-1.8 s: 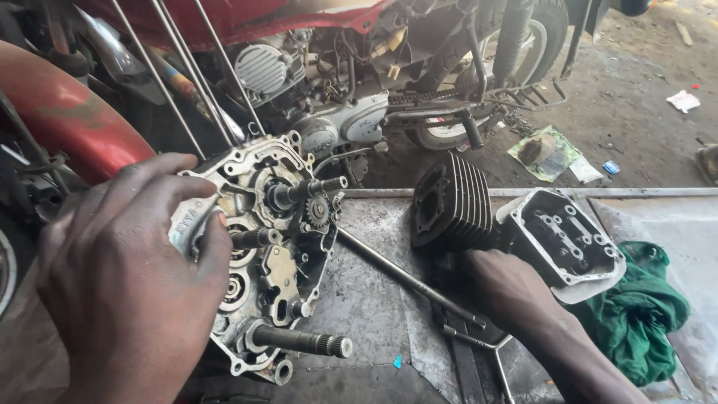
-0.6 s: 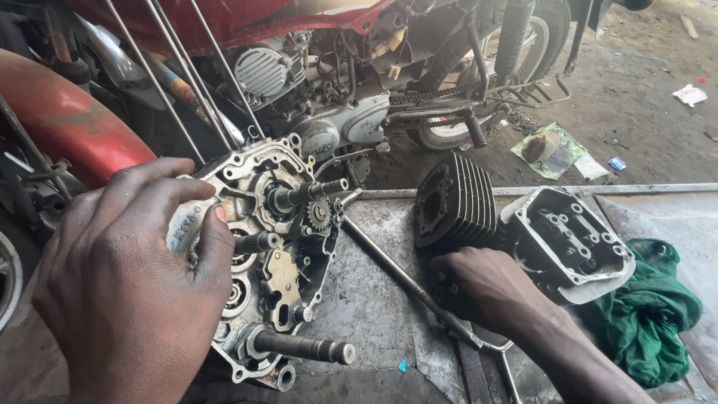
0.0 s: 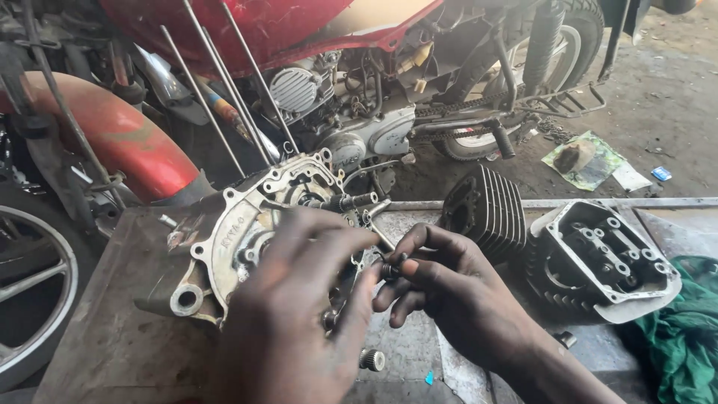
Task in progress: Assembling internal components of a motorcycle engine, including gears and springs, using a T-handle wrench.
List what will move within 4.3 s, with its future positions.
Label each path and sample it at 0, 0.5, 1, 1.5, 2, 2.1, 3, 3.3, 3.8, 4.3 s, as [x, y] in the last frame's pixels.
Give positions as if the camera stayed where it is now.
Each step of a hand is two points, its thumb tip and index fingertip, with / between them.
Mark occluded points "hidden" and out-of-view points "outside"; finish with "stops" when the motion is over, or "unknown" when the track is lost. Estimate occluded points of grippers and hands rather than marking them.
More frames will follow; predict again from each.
small coiled torsion spring: [383, 270] [384, 274] [373, 266] [362, 269] [366, 270] [366, 271] [364, 270] [364, 269] [365, 271] [360, 251]
small metal stopper arm with roller: hidden hidden hidden hidden hidden hidden hidden hidden [416, 282] [378, 252]
long L-shaped socket wrench: [383, 236] [383, 236] [383, 236] [428, 285] [423, 288] [420, 290] [383, 231] stops
left hand: [373, 266]/[372, 241] [389, 288]/[390, 261] [382, 285]/[383, 258] [365, 288]/[378, 257] [373, 290]/[379, 259] [373, 288]/[379, 261] [373, 288]/[376, 263] [370, 286]/[376, 263] [372, 287]/[376, 263] [368, 262]/[372, 237]
right hand: [402, 267]/[396, 261] [411, 267]/[402, 263] [471, 310]/[463, 301] [472, 307]/[474, 310] [458, 326]/[478, 310] [448, 320]/[475, 318] [460, 332]/[460, 315] [472, 310]/[459, 319] [421, 305]/[451, 309] [367, 283]/[398, 300]

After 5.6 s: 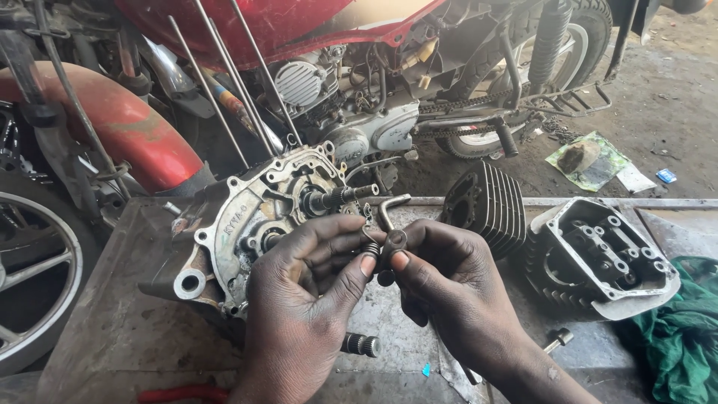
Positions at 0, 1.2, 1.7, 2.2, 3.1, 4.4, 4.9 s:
small coiled torsion spring: [370, 249] [374, 249] [374, 250] hidden hidden [375, 252] [385, 256]
small metal stopper arm with roller: [392, 251] [383, 239] [377, 238] [370, 246] [370, 232] [366, 231] [382, 241]
left hand: [374, 260]/[365, 222] [379, 264]/[372, 224] [369, 259]/[360, 230] [364, 262]/[397, 266] [366, 252]/[381, 237] [364, 250]/[366, 237] [371, 257]/[384, 231]
right hand: [393, 255]/[398, 267] [390, 248]/[370, 231] [387, 252]/[362, 224] [379, 265]/[363, 224] [386, 272]/[376, 248] [367, 269]/[371, 259] [375, 264]/[389, 269]

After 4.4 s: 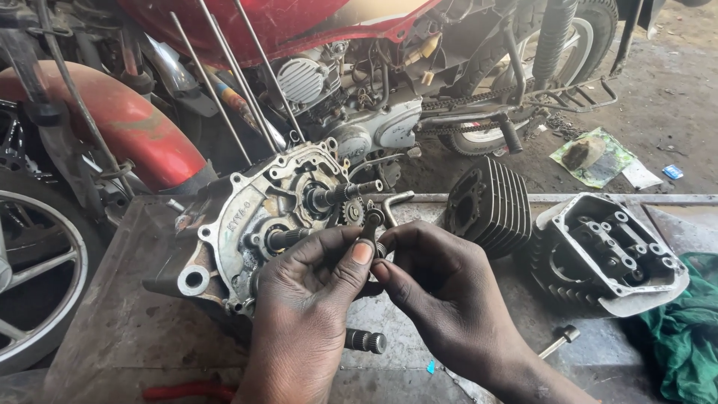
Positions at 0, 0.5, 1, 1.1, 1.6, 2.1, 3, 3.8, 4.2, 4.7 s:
small metal stopper arm with roller: [370, 229] [386, 239] [381, 242] [379, 240] [378, 242] [382, 247] [377, 236] [369, 242] [360, 240] [363, 248]
left hand: [368, 248]/[369, 234] [375, 255]/[388, 229] [377, 260]/[385, 239] [374, 260]/[384, 233] [371, 258]/[382, 235] [369, 257]/[386, 230] [365, 249]/[373, 235] [356, 267]/[388, 247] [354, 253]/[375, 236] [353, 241]/[375, 236]
right hand: [371, 267]/[376, 257] [379, 262]/[393, 267] [375, 266]/[390, 261] [382, 262]/[386, 258] [389, 249]/[384, 267] [395, 242]/[422, 284] [376, 276]/[394, 283] [371, 283]/[385, 279] [373, 271]/[394, 275] [370, 274]/[390, 269]

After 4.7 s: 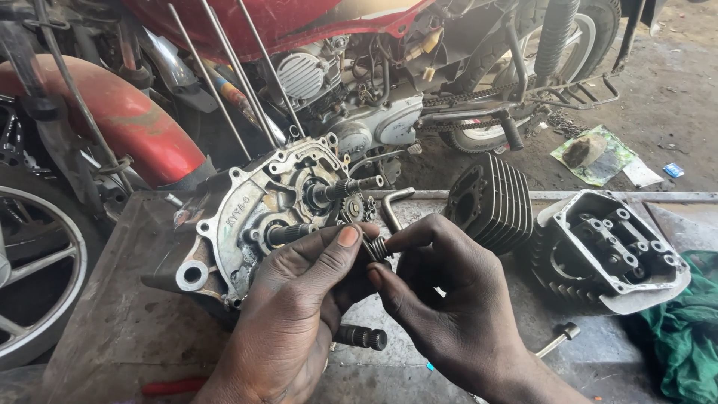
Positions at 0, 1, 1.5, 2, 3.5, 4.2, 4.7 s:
short dark pivot bolt: hidden hidden hidden hidden [404, 244] [387, 259] [385, 254]
left hand: [355, 236]/[377, 232] [375, 245]/[391, 234] [388, 258]/[400, 245] [376, 246]/[384, 238] [373, 251]/[375, 251] [374, 249]/[382, 249] [371, 249]/[375, 247]
right hand: [371, 270]/[392, 265] [392, 256]/[398, 261] [393, 257]/[391, 259] [401, 245]/[385, 245] [410, 241]/[431, 215] [387, 269]/[377, 258] [375, 274]/[388, 272]

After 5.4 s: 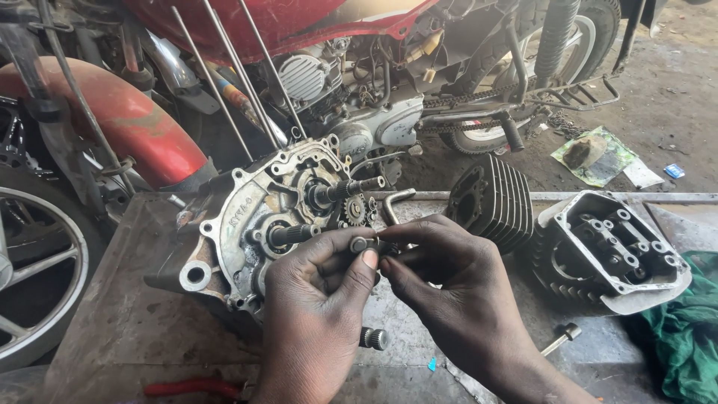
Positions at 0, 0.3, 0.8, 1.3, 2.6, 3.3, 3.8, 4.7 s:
small coiled torsion spring: hidden [371, 254] [377, 242] hidden [366, 243] [373, 240] [379, 241] [380, 244]
left hand: [374, 253]/[380, 236] [367, 265]/[380, 244] [364, 252]/[370, 241] [355, 257]/[366, 227] [359, 264]/[372, 248] [364, 256]/[372, 242] [374, 257]/[374, 243] [382, 268]/[380, 251]
right hand: [376, 262]/[373, 243] [374, 270]/[369, 252] [366, 255]/[369, 244] [355, 266]/[349, 236] [357, 266]/[361, 234] [378, 268]/[381, 245] [381, 259]/[387, 241] [386, 247]/[390, 247]

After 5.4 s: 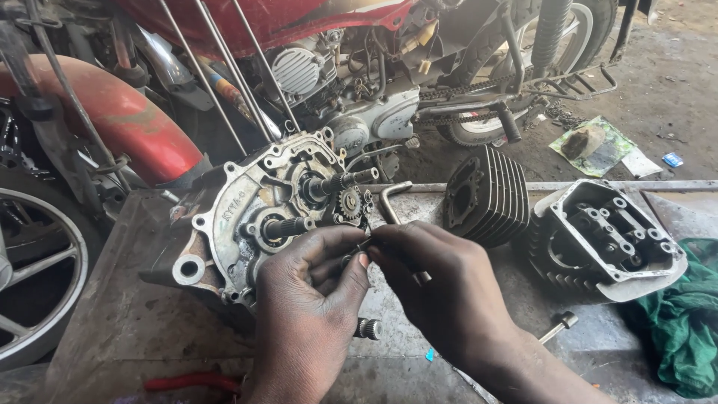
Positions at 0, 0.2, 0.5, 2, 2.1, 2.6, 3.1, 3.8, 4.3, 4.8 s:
engine crankcase with shafts and long studs: [261, 217] [261, 217] [261, 217] [261, 217] [254, 247] [268, 243] [263, 243] stops
left hand: [366, 258]/[369, 239] [361, 258]/[361, 239] [359, 261]/[353, 227] [163, 205]/[176, 165] [179, 208]/[195, 168] [181, 217]/[212, 193] [185, 217]/[215, 195] stops
right hand: [372, 255]/[370, 244] [368, 270]/[361, 245] [366, 268]/[362, 241] [343, 258]/[343, 246] [345, 259]/[347, 251] [348, 257]/[340, 251] [351, 254]/[348, 253] [355, 257]/[357, 258] [347, 251]/[363, 254] [352, 255]/[364, 256]

